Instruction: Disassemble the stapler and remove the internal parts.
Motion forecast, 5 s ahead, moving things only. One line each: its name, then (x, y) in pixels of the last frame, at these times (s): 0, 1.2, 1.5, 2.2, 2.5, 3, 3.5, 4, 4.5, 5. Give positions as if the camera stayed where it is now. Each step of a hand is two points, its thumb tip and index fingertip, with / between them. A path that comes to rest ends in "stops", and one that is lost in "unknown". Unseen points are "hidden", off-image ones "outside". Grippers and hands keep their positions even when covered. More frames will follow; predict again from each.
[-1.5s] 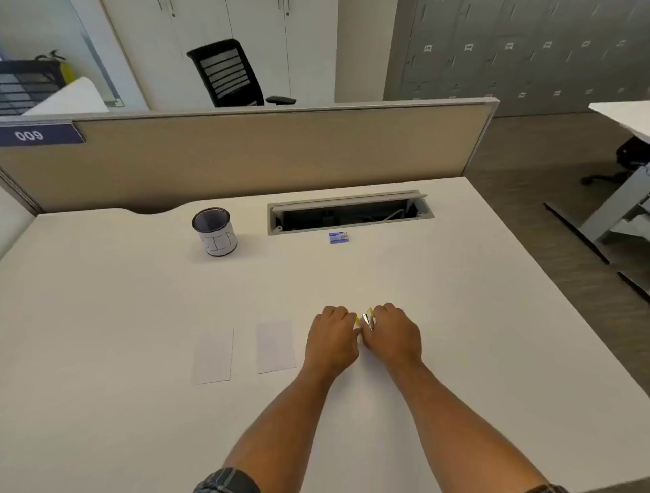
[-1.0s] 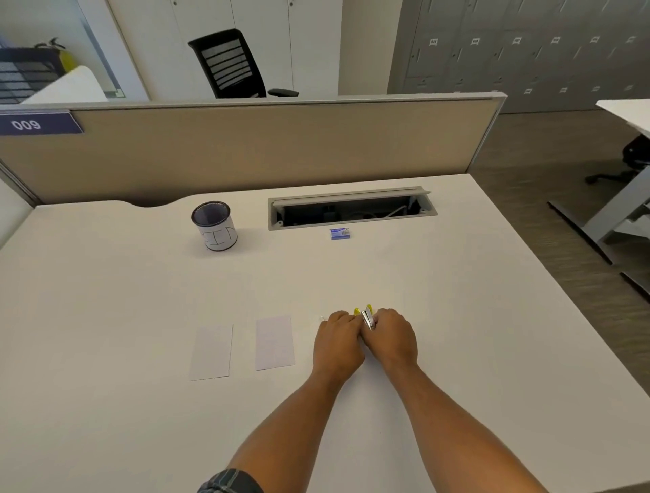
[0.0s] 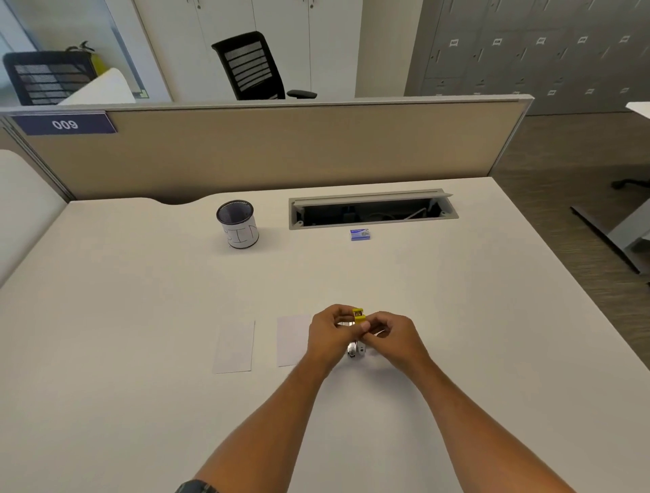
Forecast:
yellow and metal stapler: (359, 319) (377, 295) (368, 295) (375, 302) (374, 309) (380, 309) (371, 311) stops
left hand: (368, 326)/(359, 315) (363, 290)/(370, 297) (350, 292)/(367, 313) (341, 311)/(353, 301) (362, 316)/(362, 312) (354, 327)/(386, 301) (364, 317)/(376, 303) (358, 323)/(379, 300) (374, 313)/(373, 305) (373, 306)/(366, 310)
right hand: (359, 334)/(358, 330) (380, 286)/(373, 299) (370, 289)/(372, 303) (424, 286)/(398, 276) (406, 293)/(388, 291) (386, 303)/(380, 304) (386, 302)/(375, 304) (382, 303)/(375, 305) (383, 302)/(379, 305) (374, 303)/(371, 306)

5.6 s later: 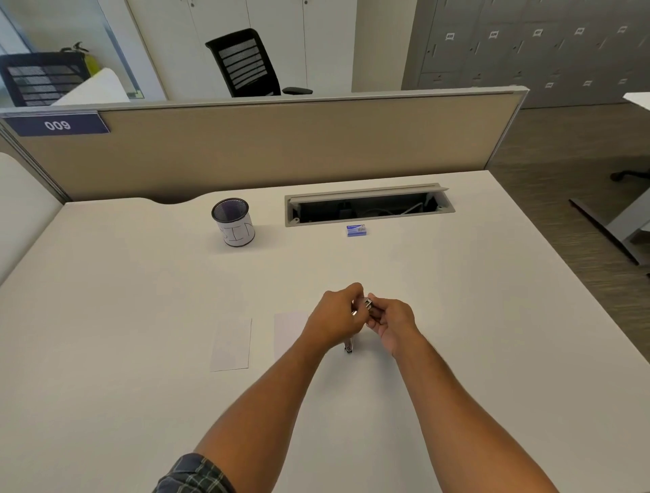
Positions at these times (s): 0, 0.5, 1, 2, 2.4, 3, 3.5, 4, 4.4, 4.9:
yellow and metal stapler: (364, 304) (365, 302) (362, 310) (373, 308) (357, 329) (359, 364) (348, 356) (335, 362) (332, 364) (328, 354)
left hand: (363, 303)/(357, 307) (367, 300)/(356, 304) (362, 307)/(358, 308) (377, 300)/(365, 314) (357, 350)/(355, 327) (352, 371)/(348, 371) (357, 364)/(358, 371) (347, 367)/(347, 362) (338, 366)/(349, 359) (332, 360)/(340, 354)
right hand: (366, 301)/(364, 302) (370, 298)/(363, 302) (366, 303)/(362, 304) (389, 296)/(381, 298) (386, 316)/(374, 319) (376, 375)/(366, 360) (369, 354)/(368, 335) (358, 329)/(355, 330) (357, 314)/(352, 318) (344, 337)/(339, 333)

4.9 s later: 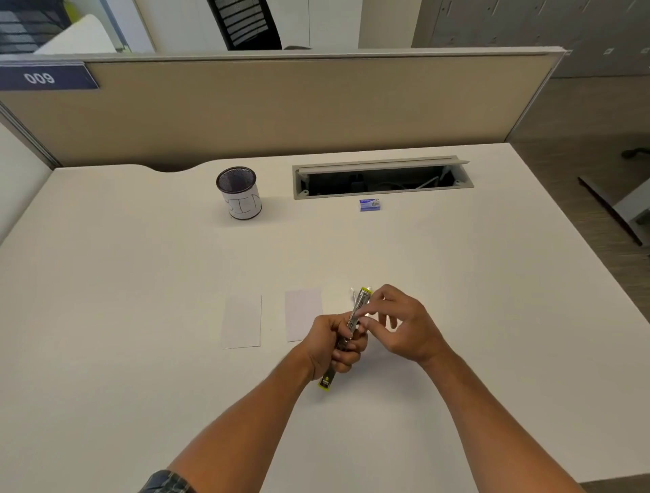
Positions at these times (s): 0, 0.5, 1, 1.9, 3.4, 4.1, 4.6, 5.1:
yellow and metal stapler: (346, 335) (354, 323) (365, 348) (364, 327) (351, 348) (359, 351) (355, 350) (350, 353)
left hand: (351, 341)/(358, 335) (357, 340)/(367, 327) (347, 365)/(357, 344) (364, 345)/(370, 332) (340, 353)/(343, 350) (350, 353)/(352, 351) (354, 357)/(356, 348) (368, 372)/(361, 371)
right hand: (363, 318)/(357, 314) (372, 329)/(359, 330) (374, 354)/(366, 341) (384, 323)/(387, 331) (375, 352)/(372, 344) (378, 359)/(381, 351) (379, 360)/(375, 345) (377, 366)/(375, 364)

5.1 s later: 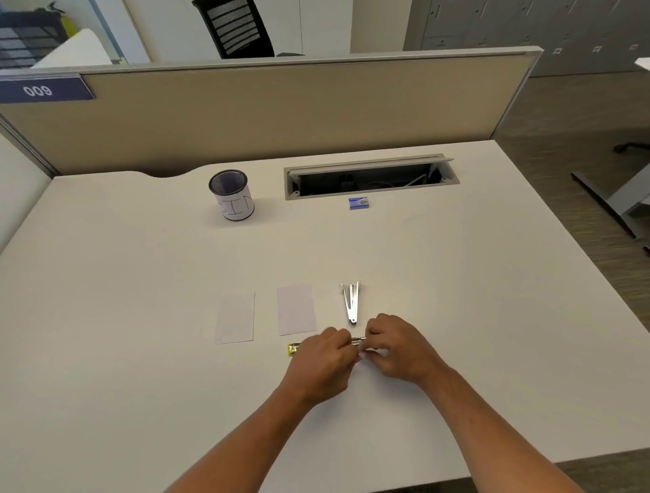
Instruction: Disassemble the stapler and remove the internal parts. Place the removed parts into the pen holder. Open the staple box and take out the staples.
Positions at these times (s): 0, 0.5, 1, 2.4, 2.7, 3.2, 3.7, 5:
small blue staple box: (359, 203) (359, 203) (359, 203) (359, 203) (359, 203) (359, 202) (359, 213) (343, 222)
left hand: (356, 361)/(350, 360) (347, 367)/(353, 361) (333, 302)/(329, 304) (241, 217)/(225, 186) (270, 212)/(269, 203) (341, 224)/(348, 200) (353, 220)/(355, 202) (341, 226)/(341, 217)
right hand: (366, 356)/(364, 353) (362, 354)/(368, 358) (336, 318)/(335, 316) (241, 181)/(236, 170) (313, 196)/(308, 199) (368, 212)/(369, 198) (357, 222)/(362, 205) (344, 226)/(356, 220)

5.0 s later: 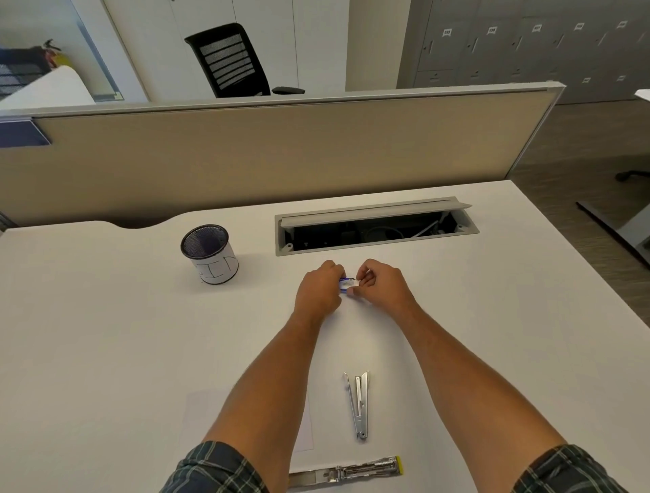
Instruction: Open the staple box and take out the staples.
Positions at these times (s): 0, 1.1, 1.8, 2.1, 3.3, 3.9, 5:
right hand: (346, 292)/(360, 283) (365, 287)/(361, 280) (362, 287)/(361, 277) (357, 289)/(358, 281) (372, 280)/(368, 277) (365, 278)/(367, 273) (372, 279)/(374, 273)

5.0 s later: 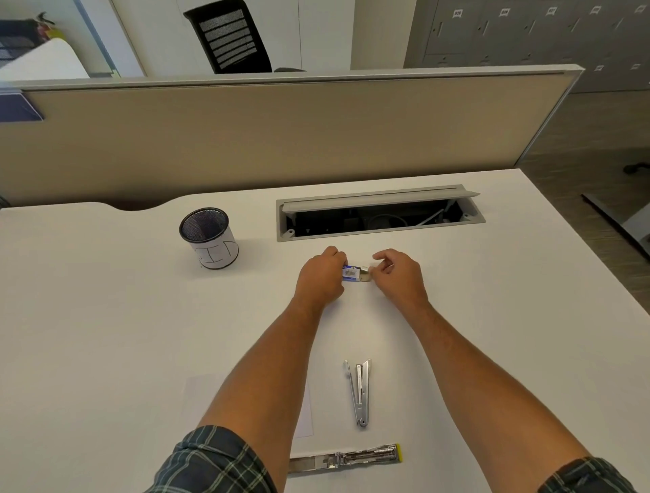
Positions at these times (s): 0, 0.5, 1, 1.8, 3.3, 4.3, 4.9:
right hand: (375, 267)/(377, 260) (364, 271)/(368, 267) (365, 274)/(364, 268) (366, 290)/(365, 281) (371, 287)/(373, 282) (357, 270)/(360, 267) (359, 271)/(361, 268)

